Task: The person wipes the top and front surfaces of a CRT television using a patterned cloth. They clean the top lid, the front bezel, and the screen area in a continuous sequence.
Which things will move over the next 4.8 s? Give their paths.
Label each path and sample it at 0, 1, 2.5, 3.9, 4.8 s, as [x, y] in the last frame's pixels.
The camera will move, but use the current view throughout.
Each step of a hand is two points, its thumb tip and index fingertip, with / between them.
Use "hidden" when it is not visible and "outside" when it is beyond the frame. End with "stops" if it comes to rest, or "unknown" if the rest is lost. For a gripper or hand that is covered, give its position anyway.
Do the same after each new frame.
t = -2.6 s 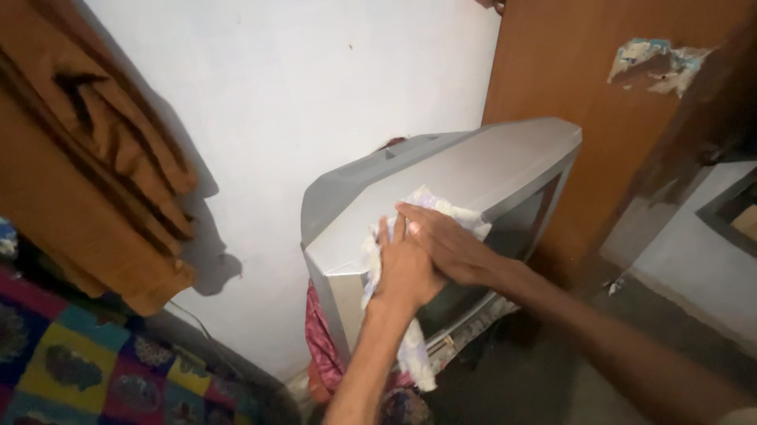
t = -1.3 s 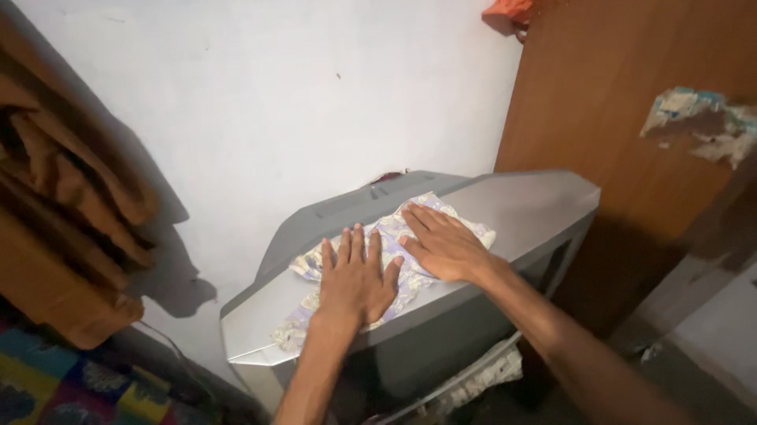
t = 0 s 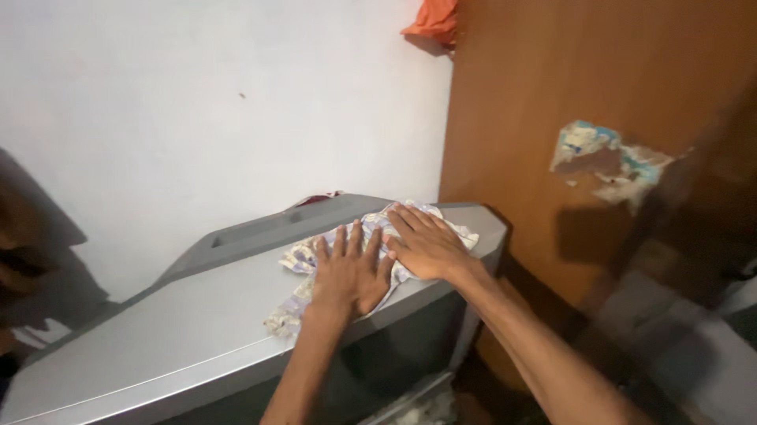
white and lilac patterned cloth: [373, 257] [355, 289] [365, 266] [212, 332] [231, 309]
left hand: [392, 256]/[376, 226] [355, 296]/[351, 263] [371, 270]/[358, 240] [206, 343]/[196, 304] [228, 308]/[214, 276]
right hand: [391, 241]/[395, 212] [367, 279]/[369, 246] [376, 251]/[383, 221] [228, 317]/[240, 279] [246, 293]/[254, 255]

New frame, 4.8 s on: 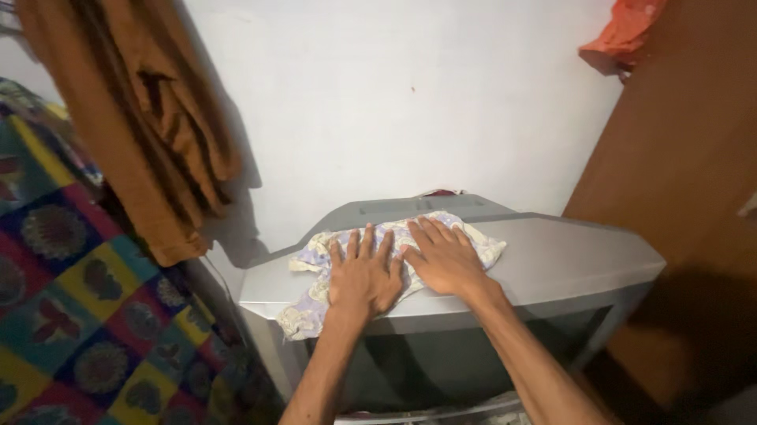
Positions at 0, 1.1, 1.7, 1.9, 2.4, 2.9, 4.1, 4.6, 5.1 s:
white and lilac patterned cloth: [394, 260] [528, 276] [379, 285] [359, 282] [406, 267] [531, 269] [597, 259] [601, 263] [623, 272]
left hand: [400, 257]/[388, 229] [536, 280]/[519, 244] [381, 288]/[369, 256] [355, 286]/[345, 255] [412, 264]/[395, 236] [549, 271]/[530, 236] [692, 284]/[690, 256] [715, 306]/[703, 273] [691, 329]/[684, 301]
right hand: [408, 251]/[415, 222] [544, 270]/[550, 240] [391, 282]/[393, 248] [368, 280]/[369, 246] [418, 260]/[424, 231] [550, 264]/[559, 236] [672, 305]/[664, 288] [684, 308]/[648, 285] [662, 323]/[643, 302]

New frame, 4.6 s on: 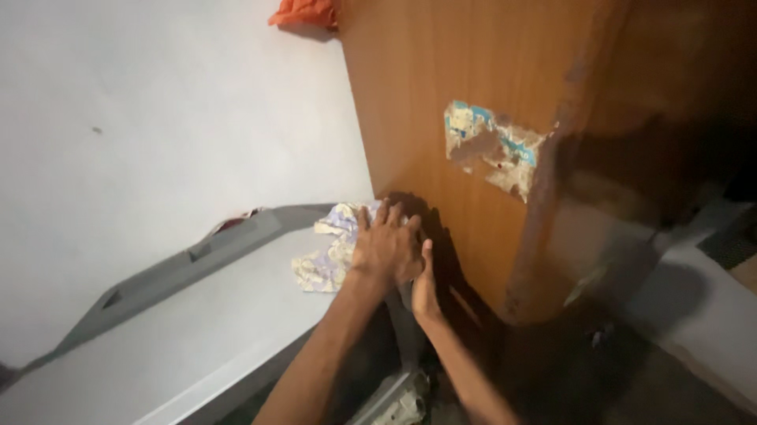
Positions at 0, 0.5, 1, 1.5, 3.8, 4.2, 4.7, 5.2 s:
white and lilac patterned cloth: [345, 246] [377, 238] [416, 291] [418, 301] [223, 413] outside outside outside
left hand: [425, 249]/[413, 219] [428, 274]/[419, 247] [457, 297]/[452, 266] [464, 300]/[460, 268] unknown
right hand: [431, 248]/[410, 235] [431, 264]/[421, 247] [445, 295]/[429, 289] [437, 299]/[424, 291] [271, 393]/[274, 370] outside outside [385, 402]/[389, 382]

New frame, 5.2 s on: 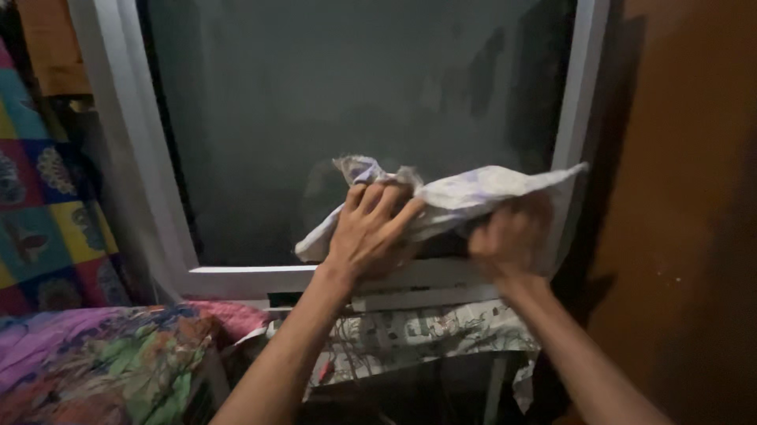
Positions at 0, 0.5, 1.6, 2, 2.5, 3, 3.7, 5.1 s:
white and lilac patterned cloth: [432, 203] [420, 184] [386, 315] [384, 317] [396, 318] [441, 310] [489, 318] [473, 309]
left hand: [406, 238]/[417, 200] [398, 222]/[408, 168] [390, 351]/[384, 317] [396, 364]/[382, 323] [407, 351]/[403, 318] [440, 351]/[439, 303] [456, 327]/[457, 306] [442, 327]/[442, 308]
right hand: [478, 226]/[501, 186] [448, 205]/[480, 171] [403, 330]/[398, 315] [396, 334]/[393, 316] [412, 335]/[415, 315] [445, 330]/[455, 305] [479, 327]/[492, 311] [479, 317]/[489, 301]

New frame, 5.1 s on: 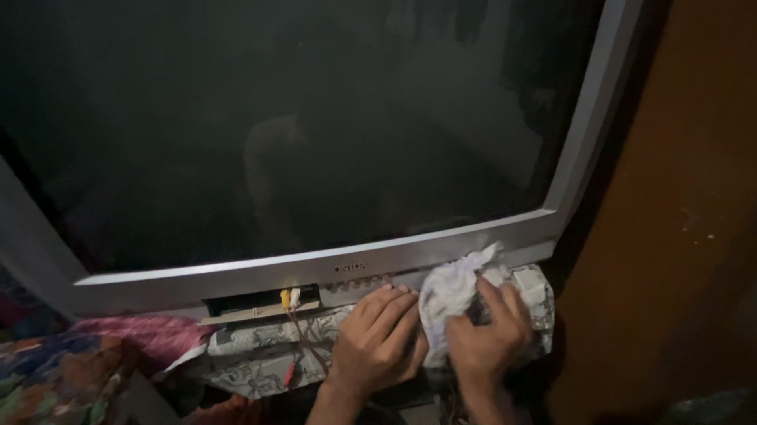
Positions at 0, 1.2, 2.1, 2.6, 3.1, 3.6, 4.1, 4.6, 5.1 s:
white and lilac patterned cloth: [455, 295] [444, 310] [464, 298] [467, 297] [527, 284] [471, 300] [430, 304] [402, 316] [398, 328]
left hand: [416, 329]/[415, 304] [421, 341]/[415, 318] [423, 344]/[412, 324] [422, 339]/[415, 318] [422, 338]/[414, 320] [423, 342]/[416, 320] [423, 354]/[417, 327] [378, 376]/[375, 329] [377, 376]/[369, 333]
right hand: [463, 305]/[475, 284] [441, 318]/[453, 296] [468, 303]/[487, 280] [467, 287]/[486, 272] [530, 271]/[545, 254] [475, 294]/[489, 273] [427, 307]/[443, 286] [402, 308]/[416, 285] [399, 321]/[410, 298]

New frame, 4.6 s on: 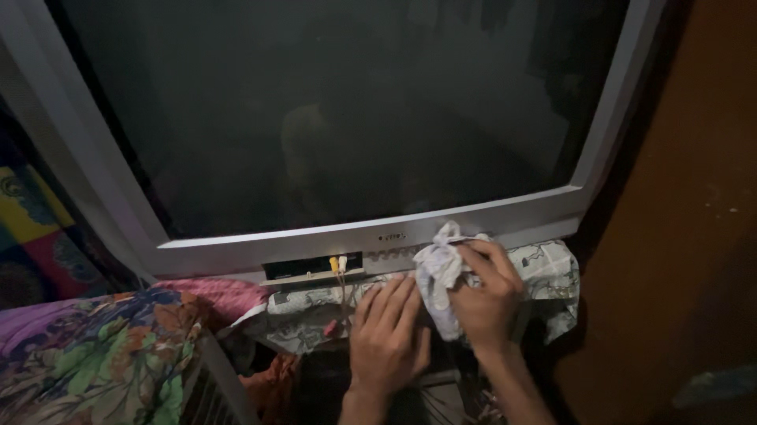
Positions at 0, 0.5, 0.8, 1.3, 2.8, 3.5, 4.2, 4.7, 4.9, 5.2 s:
white and lilac patterned cloth: [444, 272] [440, 282] [447, 277] [356, 272] [412, 283] [394, 284] [313, 294] [191, 252] [165, 251] [202, 246]
left hand: [420, 327]/[418, 284] [418, 329]/[412, 289] [420, 328]/[408, 287] [438, 337]/[415, 298] [431, 334]/[415, 294] [442, 331]/[412, 292] [340, 323]/[309, 283] [157, 259]/[131, 244] [133, 253]/[110, 254] [207, 257]/[157, 253]
right hand: [444, 264]/[457, 243] [440, 276]/[451, 255] [444, 275]/[460, 251] [355, 265]/[368, 261] [420, 267]/[438, 251] [391, 275]/[404, 256] [305, 304]/[305, 273] [343, 298]/[360, 271] [336, 304]/[352, 279] [340, 302]/[351, 282]

